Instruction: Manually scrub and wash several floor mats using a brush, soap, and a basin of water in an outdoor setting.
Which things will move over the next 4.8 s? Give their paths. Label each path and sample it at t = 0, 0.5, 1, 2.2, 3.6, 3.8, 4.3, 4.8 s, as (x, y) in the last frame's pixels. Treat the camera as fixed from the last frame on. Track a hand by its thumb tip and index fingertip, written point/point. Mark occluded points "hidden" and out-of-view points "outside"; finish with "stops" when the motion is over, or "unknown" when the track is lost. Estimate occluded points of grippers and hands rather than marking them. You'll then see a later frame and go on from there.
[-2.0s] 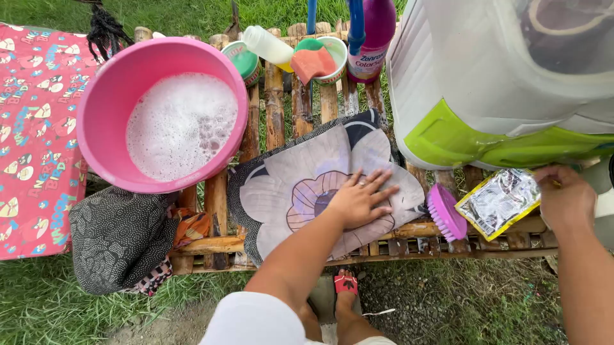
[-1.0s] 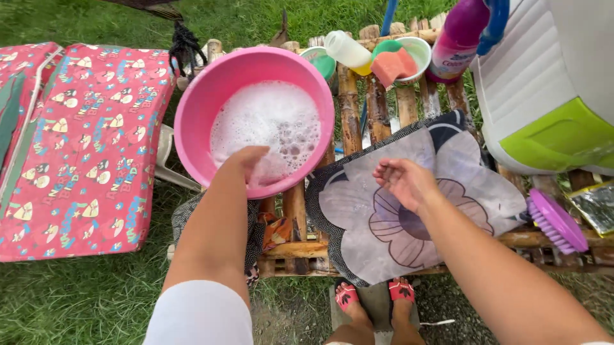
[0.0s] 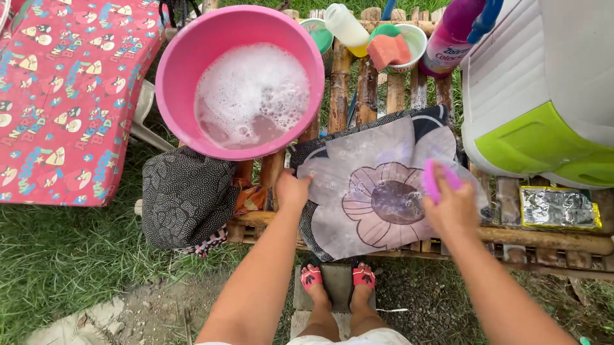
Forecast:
navy floor mat with pink flower print: (386, 187) (394, 184) (400, 184) (391, 189) (381, 187) (386, 183) (389, 181) (373, 184)
purple scrub brush: (439, 180) (398, 165) (318, 174) (437, 148) (429, 191) (329, 217) (374, 180) (389, 134)
left hand: (309, 174)/(287, 169) (299, 171)/(292, 170) (296, 170)/(293, 172) (294, 175)/(292, 176) (292, 179)/(294, 180) (293, 179)/(294, 182) (314, 173)/(283, 149) (302, 159)/(292, 151)
right hand: (426, 200)/(440, 167) (373, 163)/(391, 141) (336, 138)/(349, 134) (408, 144)/(427, 125) (405, 196)/(425, 176) (314, 234)/(318, 205) (355, 193)/(364, 172) (385, 140)/(386, 121)

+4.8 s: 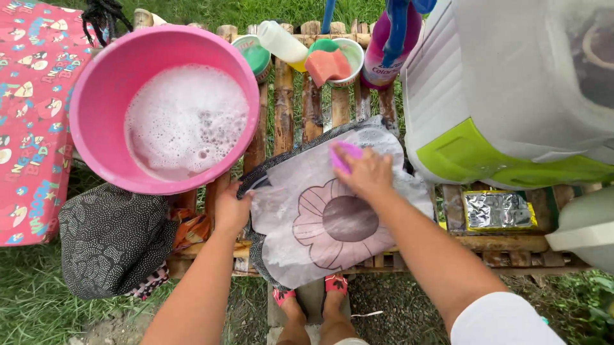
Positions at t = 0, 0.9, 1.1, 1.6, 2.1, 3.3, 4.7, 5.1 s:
navy floor mat with pink flower print: (336, 206) (342, 209) (339, 206) (325, 236) (320, 222) (331, 213) (343, 203) (350, 207)
purple scrub brush: (345, 156) (386, 209) (413, 180) (291, 208) (313, 166) (336, 132) (407, 275) (434, 189)
left hand: (253, 193)/(243, 184) (297, 175)/(278, 163) (292, 175)/(293, 180) (284, 272)/(289, 286) (263, 202)/(248, 195) (261, 201)/(264, 204) (347, 151)/(327, 122) (296, 160)/(288, 159)
right hand: (334, 168)/(335, 148) (366, 217)/(383, 196) (392, 186)/(414, 162) (287, 223)/(280, 191) (299, 182)/(304, 155) (316, 142)/(325, 119) (402, 267)/(415, 257) (418, 205)/(450, 173)

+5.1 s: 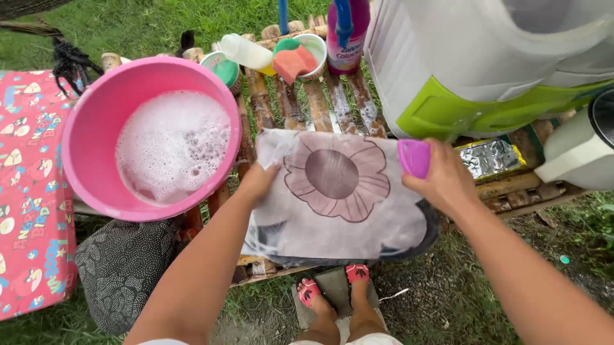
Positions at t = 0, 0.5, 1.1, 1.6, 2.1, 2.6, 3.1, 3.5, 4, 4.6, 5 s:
navy floor mat with pink flower print: (341, 196) (318, 211) (318, 211) (325, 227) (315, 188) (322, 198) (319, 187) (324, 189) (323, 182) (323, 187) (318, 181)
purple scrub brush: (414, 159) (392, 173) (371, 192) (397, 240) (338, 136) (298, 120) (285, 106) (287, 101) (274, 137) (270, 224) (260, 234)
left hand: (279, 163)/(272, 165) (167, 153)/(171, 164) (243, 118)/(257, 137) (307, 184)/(297, 151) (263, 201)/(252, 196) (255, 235)/(250, 232) (248, 234)/(240, 233) (247, 228)/(243, 236) (247, 225)/(246, 235) (245, 228)/(242, 236) (244, 231)/(241, 238)
right hand: (403, 178)/(426, 140) (377, 169)/(398, 155) (353, 188)/(374, 172) (378, 228)/(393, 220) (336, 153)/(340, 118) (285, 148)/(282, 130) (274, 138)/(269, 120) (278, 116)/(277, 99) (266, 144)/(266, 132) (267, 244)/(254, 220) (267, 225)/(261, 202)

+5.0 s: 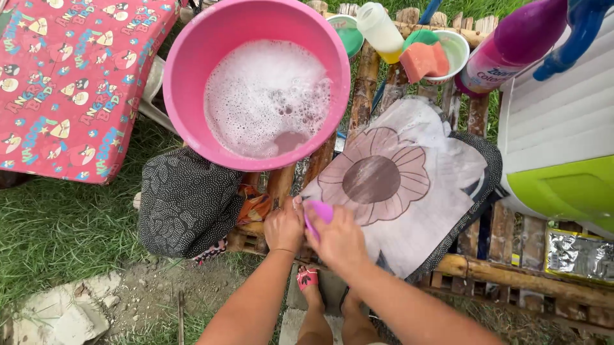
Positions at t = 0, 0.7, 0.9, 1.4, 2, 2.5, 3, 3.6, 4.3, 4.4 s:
navy floor mat with pink flower print: (398, 192) (389, 210) (396, 204) (384, 203) (353, 212) (355, 223) (368, 204) (360, 221) stops
purple scrub brush: (318, 216) (389, 153) (331, 176) (471, 201) (425, 160) (370, 122) (305, 161) (359, 163) (377, 187) (340, 204)
left hand: (300, 204)/(293, 208) (290, 208)/(278, 196) (295, 212)/(283, 195) (327, 194)/(311, 191) (286, 200)/(278, 205) (290, 202)/(283, 210) stops
right hand: (328, 210)/(331, 185) (376, 164)/(383, 145) (320, 188)/(330, 177) (448, 206)/(476, 187) (402, 166)/(421, 153) (353, 131)/(364, 109) (297, 171)/(300, 150) (345, 173)/(347, 153) (360, 191)/(373, 179) (365, 190)/(375, 175)

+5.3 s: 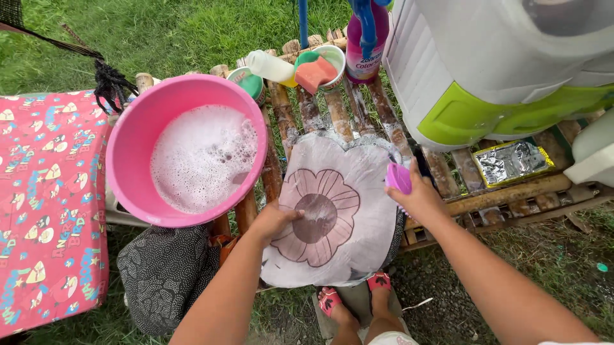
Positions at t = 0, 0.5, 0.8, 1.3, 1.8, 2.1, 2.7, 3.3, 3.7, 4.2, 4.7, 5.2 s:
navy floor mat with pink flower print: (331, 211) (332, 173) (358, 198) (371, 205) (352, 201) (351, 190) (351, 190) (347, 187) (346, 186) (349, 188) (350, 187) (350, 194)
purple scrub brush: (399, 182) (400, 207) (431, 213) (466, 208) (418, 213) (384, 200) (307, 175) (410, 185) (411, 195) (419, 199) (422, 199) (386, 180)
left hand: (301, 213)/(293, 202) (345, 152)/(347, 145) (389, 252)/(393, 221) (321, 222)/(301, 212) (307, 176)/(298, 170) (236, 135)/(232, 140) (264, 158)/(282, 169) (296, 262)/(278, 251) (291, 253)/(284, 255) (288, 253)/(279, 261) (282, 254)/(279, 257) (282, 261)/(278, 261)
right hand: (386, 189)/(406, 165) (408, 183)/(386, 188) (433, 168)/(409, 172) (481, 194)/(473, 188) (406, 207)/(418, 186) (378, 214)/(389, 183) (316, 154)/(296, 159) (375, 198)/(381, 179) (396, 198)/(402, 191) (402, 208)/(411, 188) (406, 208)/(416, 187) (364, 194)/(364, 167)

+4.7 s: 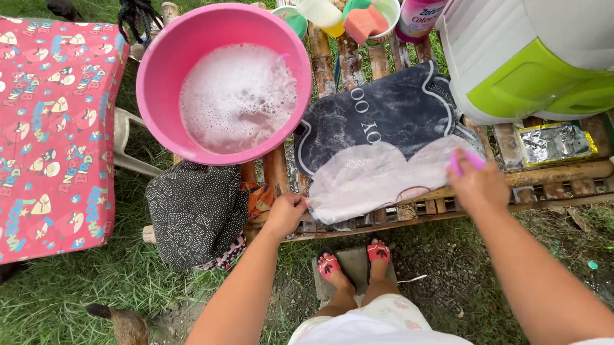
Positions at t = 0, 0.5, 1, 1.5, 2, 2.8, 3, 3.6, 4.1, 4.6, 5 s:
navy floor mat with pink flower print: (382, 146) (382, 152) (383, 151) (386, 146) (379, 149) (381, 157) (401, 139) (430, 205) (423, 212) (512, 225) (514, 221)
purple scrub brush: (464, 163) (432, 138) (449, 124) (360, 140) (322, 167) (578, 138) stops
left hand: (310, 202)/(304, 205) (310, 208)/(305, 209) (310, 193)/(293, 169) (309, 175)/(298, 172) (304, 177)/(295, 176) (371, 120)/(368, 111) (432, 168)/(434, 158) (458, 148)/(478, 145) (474, 188)/(491, 160) (508, 205)/(478, 173) outside
right hand: (447, 169)/(459, 150) (405, 150)/(410, 122) (431, 136)/(439, 108) (346, 158)/(344, 130) (327, 159)/(346, 141) (464, 164)/(467, 153) (454, 151)/(425, 159) (507, 311)/(492, 296) (548, 327)/(536, 305) outside (538, 275)/(492, 268)

